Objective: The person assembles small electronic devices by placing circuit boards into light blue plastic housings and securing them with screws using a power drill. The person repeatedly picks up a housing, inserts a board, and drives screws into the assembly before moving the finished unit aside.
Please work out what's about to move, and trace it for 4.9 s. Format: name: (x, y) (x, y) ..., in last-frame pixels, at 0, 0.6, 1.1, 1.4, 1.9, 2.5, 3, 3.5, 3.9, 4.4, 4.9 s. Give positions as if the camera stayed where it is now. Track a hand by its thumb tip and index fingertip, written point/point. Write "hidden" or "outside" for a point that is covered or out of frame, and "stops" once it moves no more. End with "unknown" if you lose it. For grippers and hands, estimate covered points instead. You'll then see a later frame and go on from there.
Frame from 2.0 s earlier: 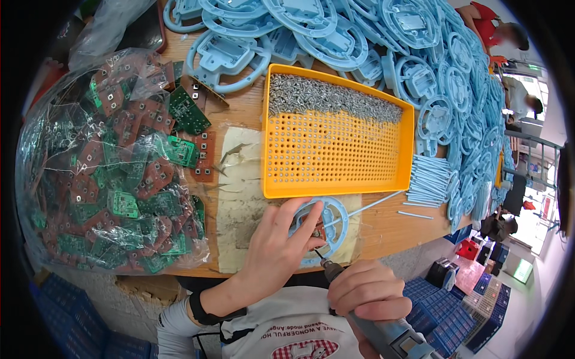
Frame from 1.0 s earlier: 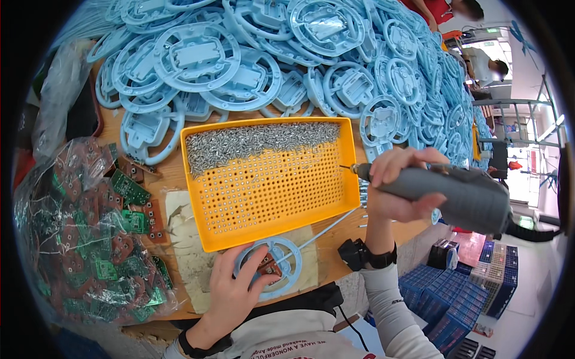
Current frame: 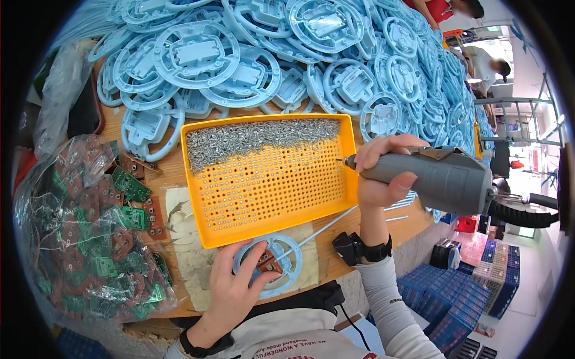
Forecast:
gray electric screwdriver: (424, 178) (443, 204) (371, 346) (358, 349) (342, 354) (345, 356) (396, 337) (436, 183) (431, 180) (424, 188) (365, 338)
left hand: (270, 276)/(259, 247) (276, 272)/(259, 237) (279, 273)/(263, 236) (278, 272)/(262, 237) (279, 273)/(262, 238) (279, 271)/(262, 238) (278, 275)/(268, 238) (269, 281)/(242, 243) (272, 281)/(246, 242) (273, 280)/(249, 241) (268, 269)/(256, 237)
right hand: (411, 182)/(392, 132) (453, 231)/(433, 160) outside/(335, 326) outside/(329, 325) (310, 339)/(314, 328) outside/(319, 328) (379, 351)/(345, 323) (434, 198)/(410, 142) (430, 191)/(403, 140) (429, 211)/(410, 145) outside/(345, 314)

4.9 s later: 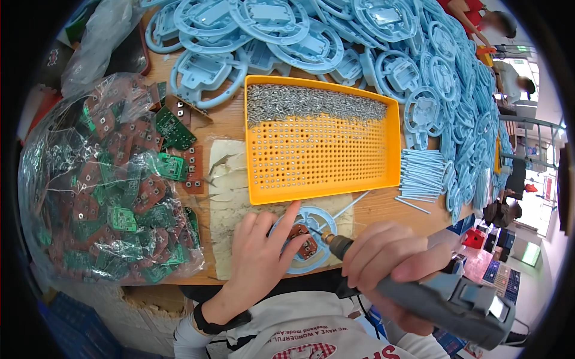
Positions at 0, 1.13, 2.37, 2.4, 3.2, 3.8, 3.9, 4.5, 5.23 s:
gray electric screwdriver: (427, 294) (365, 325) (417, 226) stops
light blue housing with circuit board and antenna: (305, 239) (306, 238) (268, 248) (267, 249) (267, 247) (267, 247) (267, 247) (281, 251) (282, 247)
light blue round housing cover: (423, 109) (423, 109) (423, 109) (423, 109) (329, 302) (299, 258) (287, 257) (284, 246) (283, 239)
left hand: (301, 240)/(297, 204) (294, 240)/(301, 202) (263, 237)/(269, 211) (265, 238)/(271, 212) (279, 268)/(281, 248) (232, 267)/(232, 251) (237, 268)/(234, 245) (254, 265)/(250, 233) (276, 252)/(266, 229)
right hand: (421, 345)/(409, 269) (348, 352)/(319, 284) (410, 113)/(433, 102) (405, 110)/(430, 99) (350, 290)/(341, 295) (301, 275)/(286, 251) (299, 274)/(280, 253) (290, 271)/(266, 255) (276, 275)/(263, 231)

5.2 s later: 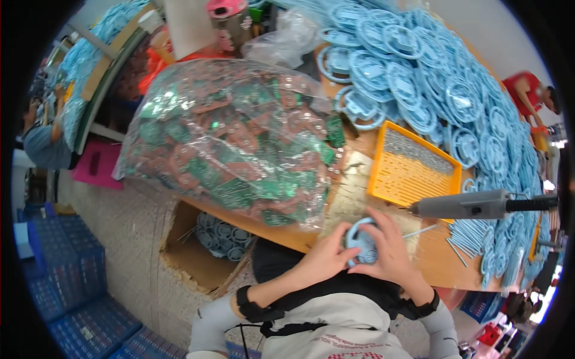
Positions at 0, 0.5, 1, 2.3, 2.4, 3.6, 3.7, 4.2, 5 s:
gray electric screwdriver: (463, 206) (463, 206) (463, 206) (463, 230) (462, 232) (497, 175) (496, 173) (495, 222) (468, 237)
light blue housing with circuit board and antenna: (365, 245) (368, 249) (362, 259) (365, 251) (364, 252) (379, 247) (378, 248) (382, 245) (385, 243)
light blue round housing cover: (365, 242) (371, 247) (358, 255) (363, 250) (363, 251) (378, 246) (378, 247) (380, 245) (382, 245)
left hand: (358, 249)/(355, 231) (361, 253)/(363, 224) (351, 271)/(353, 241) (367, 284)/(378, 270) (366, 284)/(378, 270) (375, 272)/(392, 255) (376, 274)/(391, 256) (376, 270)/(390, 254) (377, 268)/(394, 254)
right hand: (351, 267)/(360, 225) (353, 262)/(362, 221) (402, 277)/(410, 256) (403, 229)/(423, 204) (402, 232)/(422, 207) (485, 191)/(475, 170) (482, 191)/(474, 169) (493, 262)/(485, 214) (444, 258)/(437, 246)

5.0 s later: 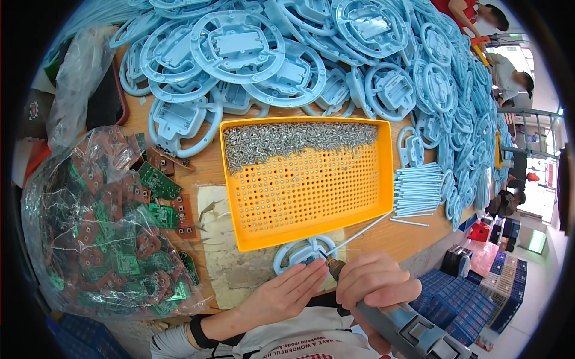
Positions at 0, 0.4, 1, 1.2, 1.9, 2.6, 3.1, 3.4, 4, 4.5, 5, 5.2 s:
gray electric screwdriver: (400, 325) (387, 324) (458, 259) (455, 219) (431, 245) (420, 329) (409, 333) (399, 337) (398, 336) (458, 248) (448, 198) (443, 209)
right hand: (370, 328)/(361, 300) (356, 319)/(352, 304) (448, 309)/(436, 226) (450, 263)/(423, 175) (392, 277)/(393, 184) (398, 356)/(391, 306) outside/(380, 310) (371, 333)/(358, 317) (369, 356)/(362, 313) (464, 298)/(447, 217) (442, 236)/(408, 148) (428, 240)/(396, 152)

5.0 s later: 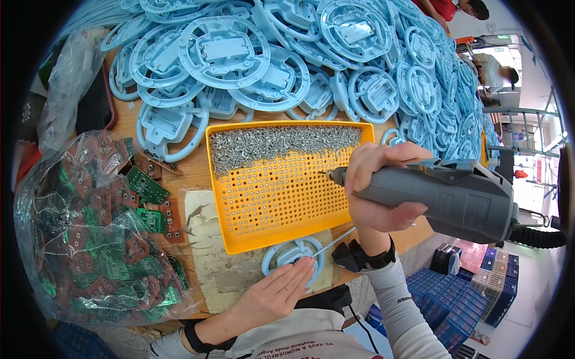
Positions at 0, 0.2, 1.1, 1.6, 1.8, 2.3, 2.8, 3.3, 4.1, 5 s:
gray electric screwdriver: (431, 195) (426, 205) (371, 326) (353, 331) (344, 335) (375, 328) (425, 210) (398, 241) (389, 342) (362, 355)
light blue housing with circuit board and antenna: (293, 262) (293, 262) (299, 258) (300, 257) (302, 258) (300, 258) (298, 260) (298, 262) (302, 258) (309, 258)
light blue round housing cover: (293, 259) (293, 259) (299, 256) (300, 256) (301, 256) (300, 255) (297, 257) (298, 259) (301, 255) (309, 256)
right hand: (427, 230)/(390, 147) (412, 235)/(377, 151) outside/(327, 297) outside/(313, 303) outside/(303, 304) (352, 356)/(317, 303) (425, 257)/(377, 159) (322, 261)/(327, 180) outside/(366, 328) outside/(319, 333)

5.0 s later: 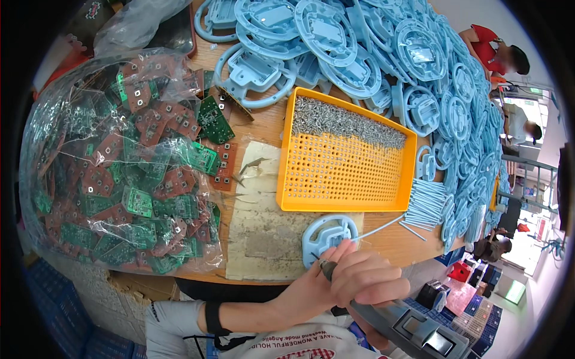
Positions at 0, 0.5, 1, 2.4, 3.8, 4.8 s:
gray electric screwdriver: (395, 320) (424, 311) (428, 316) (402, 311) (463, 182) (466, 185)
left hand: (331, 288)/(345, 261) (306, 280)/(309, 268) (307, 287)/(308, 276) (312, 264)/(330, 233) (307, 272)/(317, 239) (321, 273)/(340, 244)
right hand: (371, 350)/(359, 294) (424, 345)/(401, 301) (416, 316)/(395, 311) (362, 326)/(340, 295) (454, 194)/(430, 140) (461, 204)/(440, 143)

